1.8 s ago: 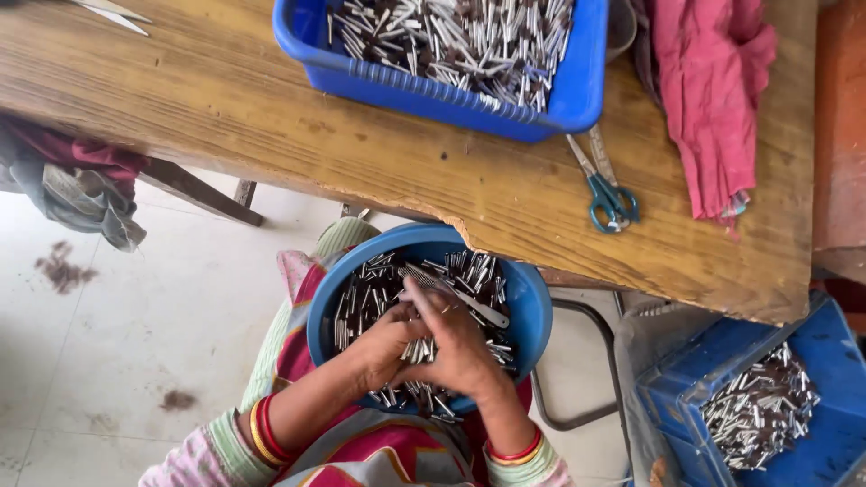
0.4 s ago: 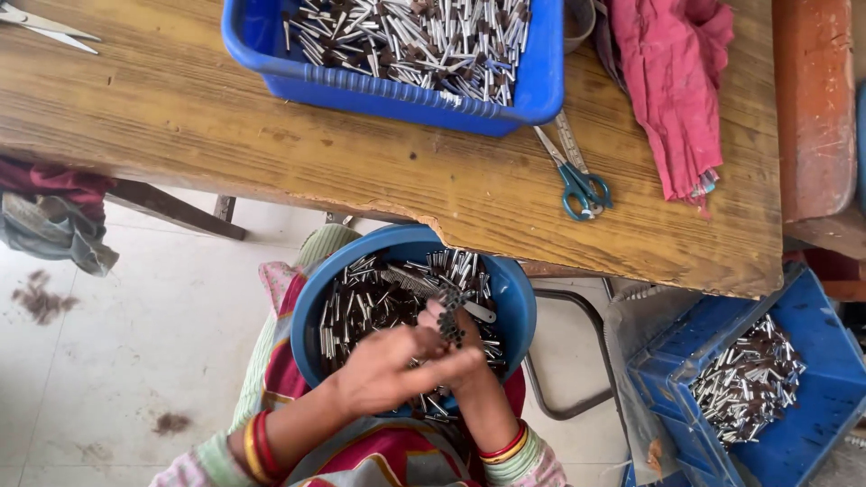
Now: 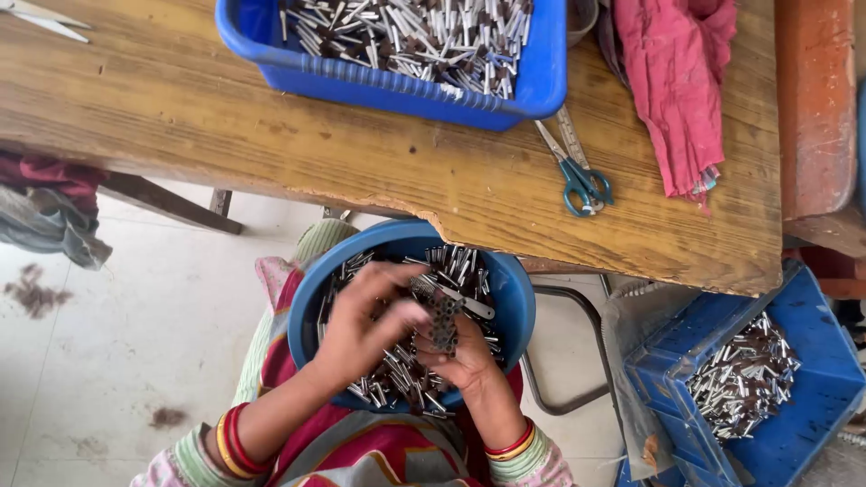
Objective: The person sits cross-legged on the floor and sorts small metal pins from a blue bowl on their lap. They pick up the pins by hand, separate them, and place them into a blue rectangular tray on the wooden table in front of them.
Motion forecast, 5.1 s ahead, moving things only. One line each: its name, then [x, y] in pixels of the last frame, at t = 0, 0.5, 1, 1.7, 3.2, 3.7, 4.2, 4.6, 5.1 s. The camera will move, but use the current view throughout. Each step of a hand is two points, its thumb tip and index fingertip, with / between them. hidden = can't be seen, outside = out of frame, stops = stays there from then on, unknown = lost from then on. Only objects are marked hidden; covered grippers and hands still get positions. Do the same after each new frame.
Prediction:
first bundle of metal pins with brown bristles: [442, 325] [443, 340] [455, 341] [398, 337] [380, 322] [396, 331] [394, 320] [409, 330] [416, 337]
small grey comb: [452, 296] [452, 296] [452, 296] [416, 271] [427, 271] [420, 325] [414, 326] [433, 300] [433, 307]
left hand: [430, 308]/[419, 275] [406, 279]/[421, 278] [407, 270]/[420, 262] [412, 306]/[429, 292] [393, 311]/[399, 271] [412, 345]/[388, 254] [409, 345]/[389, 246] [434, 355]/[418, 256] [437, 360]/[427, 264]
right hand: [456, 311]/[434, 315] [442, 309]/[447, 335] [449, 313]/[455, 341] [428, 271]/[436, 261] [440, 290]/[437, 277] [434, 318]/[426, 318] [441, 316]/[437, 312] [444, 308]/[431, 298] [445, 318]/[429, 299]

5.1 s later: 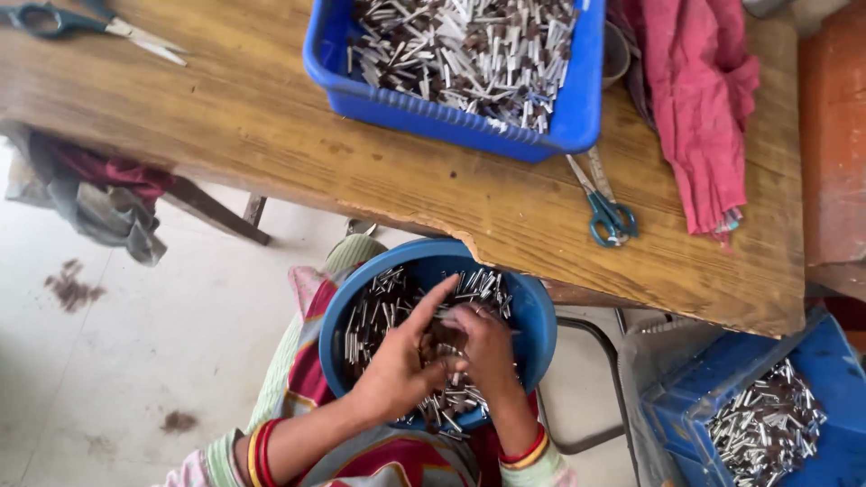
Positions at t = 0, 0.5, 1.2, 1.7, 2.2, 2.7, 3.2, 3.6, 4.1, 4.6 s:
first bundle of metal pins with brown bristles: [441, 346] [444, 346] [431, 367] [417, 354] [404, 332] [414, 328] [419, 322] [435, 339] [428, 330] [423, 324]
small grey comb: [453, 323] [450, 315] [453, 318] [451, 318] [459, 306] [437, 337] [442, 345] [454, 314] [451, 314] [444, 342]
left hand: [459, 370]/[454, 279] [462, 371]/[449, 278] [442, 352]/[444, 333] [433, 343]/[440, 320] [420, 325]/[425, 283] [428, 358]/[413, 269] [434, 344]/[410, 266] [450, 368]/[437, 274] [445, 350]/[436, 278] [447, 347]/[424, 261]
right hand: [464, 334]/[451, 315] [473, 321]/[465, 313] [404, 395]/[432, 308] [438, 346]/[436, 318] [466, 331]/[463, 316] [466, 335]/[456, 333] [464, 329]/[461, 323] [467, 319]/[458, 309] [470, 325]/[460, 322] [473, 327]/[472, 325]

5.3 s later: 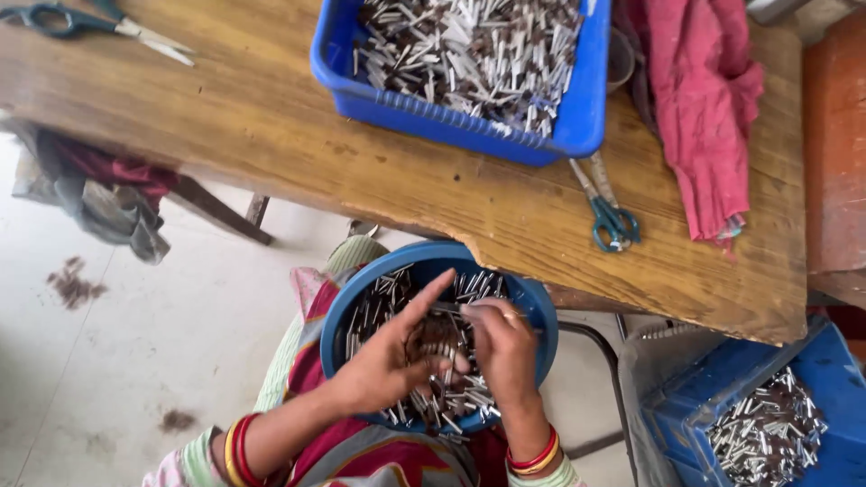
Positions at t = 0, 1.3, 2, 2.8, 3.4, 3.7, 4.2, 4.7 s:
first bundle of metal pins with brown bristles: [436, 344] [381, 368] [442, 387] [408, 342] [429, 352] [431, 350] [438, 351] [433, 380]
small grey comb: [459, 311] [384, 295] [384, 295] [459, 301] [448, 326] [457, 333] [457, 321] [443, 312]
left hand: [449, 371]/[450, 273] [400, 332]/[403, 301] [447, 379]/[464, 333] [416, 331]/[424, 302] [448, 374]/[442, 283] [449, 372]/[433, 278] [453, 374]/[455, 285] [439, 373]/[451, 352]
right hand: [483, 319]/[472, 312] [485, 339]/[483, 325] [416, 412]/[432, 339] [461, 325]/[460, 310] [466, 336]/[451, 327] [462, 334]/[457, 327] [469, 328]/[463, 320] [399, 413]/[396, 355]

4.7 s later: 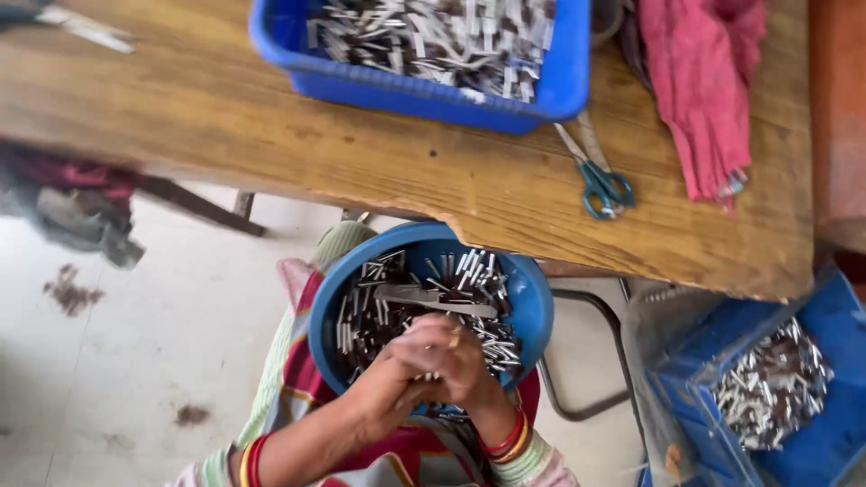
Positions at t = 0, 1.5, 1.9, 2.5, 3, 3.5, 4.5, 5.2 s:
first bundle of metal pins with brown bristles: [426, 372] [423, 347] [428, 349] [427, 348] [447, 345] [621, 419] hidden hidden
small grey comb: [436, 302] [432, 330] [445, 322] [450, 349] [457, 327] stops
left hand: [432, 365]/[445, 342] [439, 370]/[430, 272] [447, 372]/[434, 271] [444, 370]/[435, 281] [445, 316]/[443, 293] [419, 363]/[436, 330] [436, 357]/[428, 325] [444, 349]/[443, 317]
right hand: [391, 407]/[385, 348] [466, 331]/[452, 331] [464, 322]/[457, 314] [463, 329]/[460, 321] [490, 304]/[450, 277] [640, 393]/[638, 374] [411, 333]/[430, 324] [407, 394]/[413, 306]

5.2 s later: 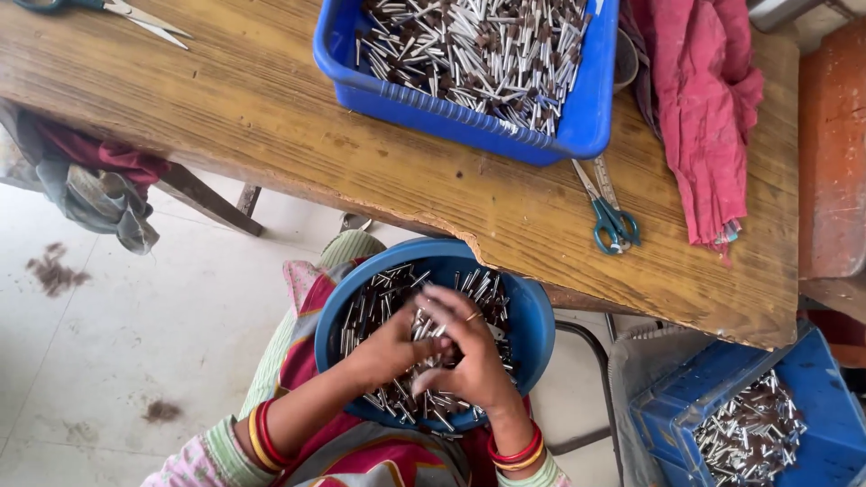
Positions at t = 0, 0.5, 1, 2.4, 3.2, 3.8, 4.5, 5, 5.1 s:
second bundle of metal pins with brown bristles: [429, 333] [423, 333] [428, 345] [432, 343] [435, 341] [442, 353] [464, 324] [429, 349] [416, 329]
left hand: [445, 345]/[445, 314] [437, 305]/[443, 300] [445, 343]/[447, 308] [445, 335]/[450, 309] [451, 343]/[459, 306] [437, 368]/[456, 287] [445, 423]/[497, 391] [447, 347]/[454, 336] [421, 308]/[432, 310]
right hand: [409, 385]/[422, 299] [395, 373]/[412, 298] [408, 372]/[413, 301] [411, 374]/[427, 292] [410, 365]/[425, 289] [429, 349]/[452, 350] [487, 290]/[469, 310] [466, 307]/[483, 330] [539, 278]/[542, 284]

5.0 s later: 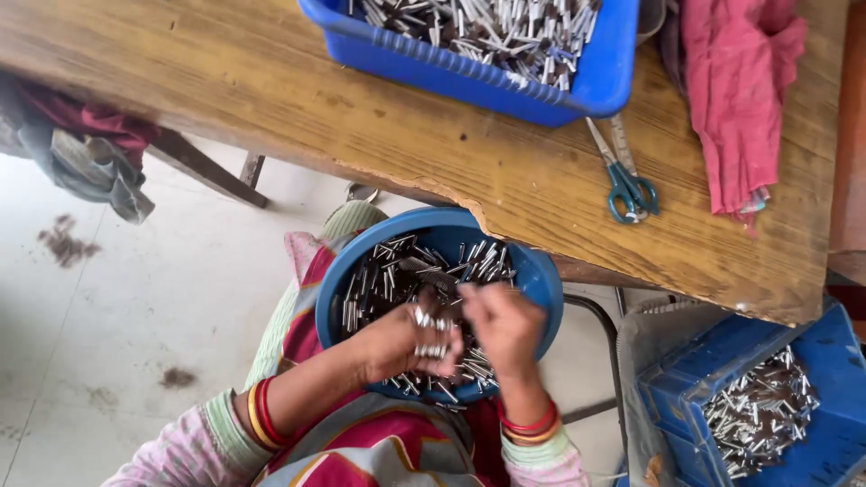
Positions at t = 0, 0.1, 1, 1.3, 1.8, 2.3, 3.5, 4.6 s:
second bundle of metal pins with brown bristles: [432, 333] [418, 313] [416, 286] [413, 286] [416, 288] [408, 289] [407, 286] [407, 348]
small grey comb: [479, 301] [479, 301] [479, 301] [479, 301] [479, 301] [479, 301] [479, 301] [450, 286]
small teal-handled scissors: [621, 177] [621, 177] [486, 320] [476, 308] [473, 304] [487, 301] [560, 287] [635, 195]
left hand: [450, 331]/[457, 319] [424, 292]/[436, 293] [415, 261]/[428, 267] [411, 260]/[432, 263] [415, 263]/[432, 267] [405, 265]/[415, 267] [396, 258]/[409, 258] [427, 340]/[436, 315]
right hand: [470, 290]/[488, 314] [547, 262]/[550, 269] [498, 352]/[508, 304] [486, 327]/[475, 301] [489, 314]/[474, 293] [503, 313]/[499, 293] [560, 304]/[575, 265] [442, 318]/[438, 302]

